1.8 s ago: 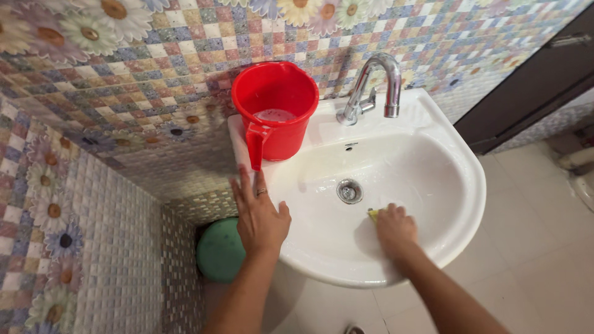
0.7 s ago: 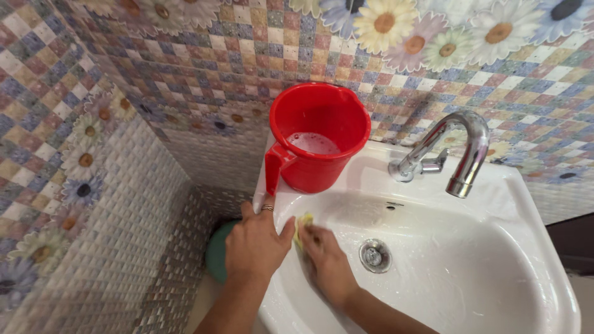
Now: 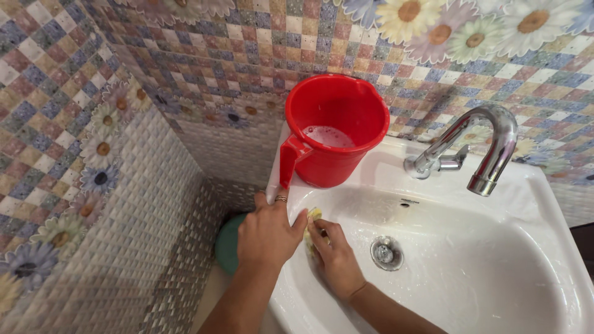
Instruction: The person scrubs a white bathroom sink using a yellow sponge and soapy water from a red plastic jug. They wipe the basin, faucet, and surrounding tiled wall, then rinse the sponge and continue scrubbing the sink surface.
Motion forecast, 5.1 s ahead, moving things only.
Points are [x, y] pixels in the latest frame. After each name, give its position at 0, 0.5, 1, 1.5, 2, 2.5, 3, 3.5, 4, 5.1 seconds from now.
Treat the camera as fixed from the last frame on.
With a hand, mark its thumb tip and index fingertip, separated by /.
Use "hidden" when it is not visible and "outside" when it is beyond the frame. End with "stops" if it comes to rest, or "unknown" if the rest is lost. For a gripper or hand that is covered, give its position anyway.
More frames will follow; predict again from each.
yellow sponge: [314, 227] [312, 221] [328, 209] [319, 212] [321, 212] [317, 242] [320, 226] [312, 268] [317, 218] [320, 250]
right hand: [315, 242]/[310, 218] [317, 227]/[315, 208] [327, 211]/[334, 202] [325, 209]/[331, 203] [323, 217]/[328, 206] [320, 231]/[320, 220] [320, 230]/[321, 222] [316, 247]/[312, 242] [312, 242]/[312, 220] [328, 246]/[324, 199]

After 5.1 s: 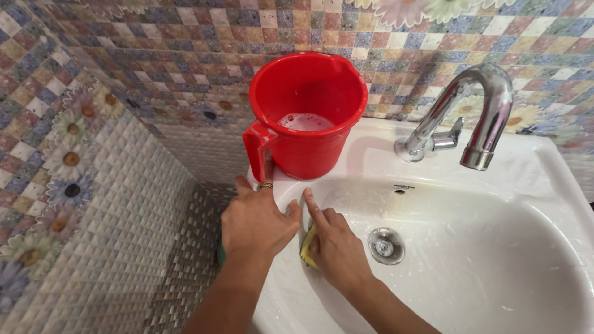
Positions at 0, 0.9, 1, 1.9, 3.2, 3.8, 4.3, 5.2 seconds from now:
yellow sponge: [309, 247] [308, 243] [316, 241] [305, 199] [364, 186] [372, 196] [331, 209] [330, 220]
left hand: [294, 204]/[263, 177] [302, 199]/[258, 196] [301, 200]/[256, 194] [289, 202]/[262, 194] [286, 204]/[256, 182] [287, 202]/[256, 191] stops
right hand: [318, 242]/[310, 191] [313, 244]/[318, 197] [317, 249]/[323, 210] [306, 204]/[315, 192] [370, 186]/[380, 180] [374, 201]/[389, 197] [345, 210]/[356, 207] [333, 231]/[331, 217]

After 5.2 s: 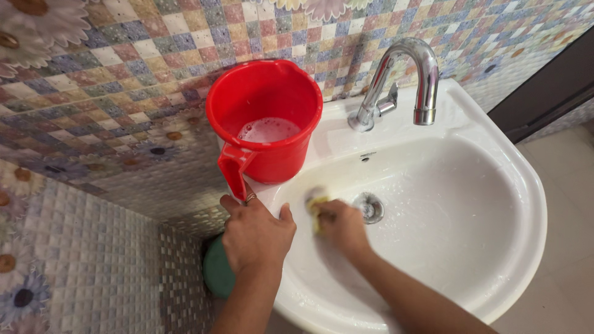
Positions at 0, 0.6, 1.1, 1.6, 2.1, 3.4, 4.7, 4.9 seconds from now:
yellow sponge: [317, 210] [350, 238] [307, 243] [369, 270] [443, 242] [411, 229] [382, 210] [313, 242]
left hand: [285, 212]/[249, 211] [286, 212]/[246, 198] [284, 214]/[243, 193] [284, 215]/[243, 193] [283, 231]/[249, 190] [283, 234]/[255, 198] [279, 244]/[279, 198] [282, 243]/[283, 216]
right hand: [324, 217]/[318, 207] [364, 248]/[351, 240] [323, 260]/[320, 258] [378, 272]/[379, 268] [435, 264]/[427, 250] [398, 245]/[392, 231] [382, 236]/[372, 206] [334, 256]/[317, 231]

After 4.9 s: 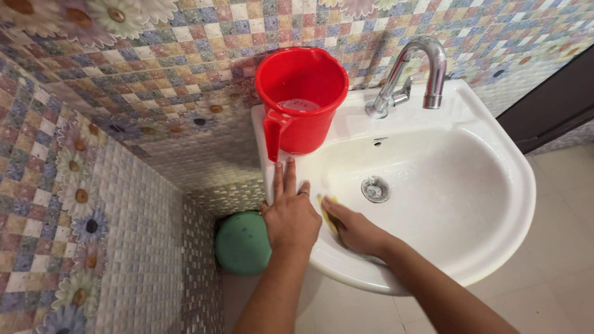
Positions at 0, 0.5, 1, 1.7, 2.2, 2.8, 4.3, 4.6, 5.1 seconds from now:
yellow sponge: [328, 213] [368, 195] [408, 204] [403, 196] [389, 224] [341, 231] [382, 189] [326, 205] [395, 206]
left hand: [305, 205]/[306, 183] [306, 202]/[308, 191] [305, 200]/[309, 189] [357, 257]/[344, 249] [369, 261]/[345, 251] [351, 241]/[336, 261] [339, 229]/[331, 248] [338, 230]/[329, 245] [333, 228]/[325, 247]
right hand: [346, 226]/[331, 204] [368, 209]/[363, 189] [411, 219]/[396, 194] [413, 210]/[390, 189] [401, 227]/[376, 217] [370, 237]/[337, 224] [382, 213]/[361, 193] [330, 233]/[311, 203] [397, 215]/[387, 197]

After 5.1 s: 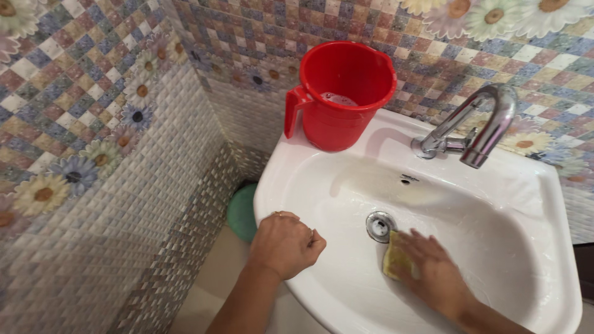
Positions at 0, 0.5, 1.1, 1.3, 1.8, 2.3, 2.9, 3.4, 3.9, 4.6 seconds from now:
yellow sponge: [397, 257] [322, 203] [309, 212] [362, 255] [333, 252] [316, 205] [421, 271] [476, 310] hidden hidden
right hand: [394, 266]/[394, 243] [332, 212]/[334, 208] [328, 231]/[320, 220] [374, 262]/[355, 251] [347, 261]/[332, 250] [327, 233]/[316, 207] [418, 278]/[420, 271] [467, 314]/[475, 307] [383, 317]/[387, 305] [408, 318]/[411, 307]

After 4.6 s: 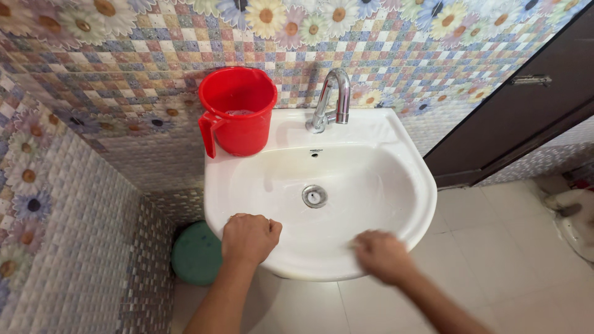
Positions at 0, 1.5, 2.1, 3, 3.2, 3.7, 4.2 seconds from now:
yellow sponge: hidden [377, 146] [358, 172] [333, 209] [333, 179] [312, 203] [294, 223]
left hand: [272, 221]/[259, 235] [420, 220]/[383, 209] [372, 238]/[356, 251] [259, 229]/[226, 209] [253, 220]/[195, 227] [248, 210]/[200, 223] [246, 207]/[197, 215]
right hand: [355, 245]/[355, 238] [385, 157]/[374, 141] [380, 186]/[373, 178] [349, 215]/[328, 204] [344, 193]/[326, 177] [324, 214]/[305, 202] [306, 229]/[286, 218]

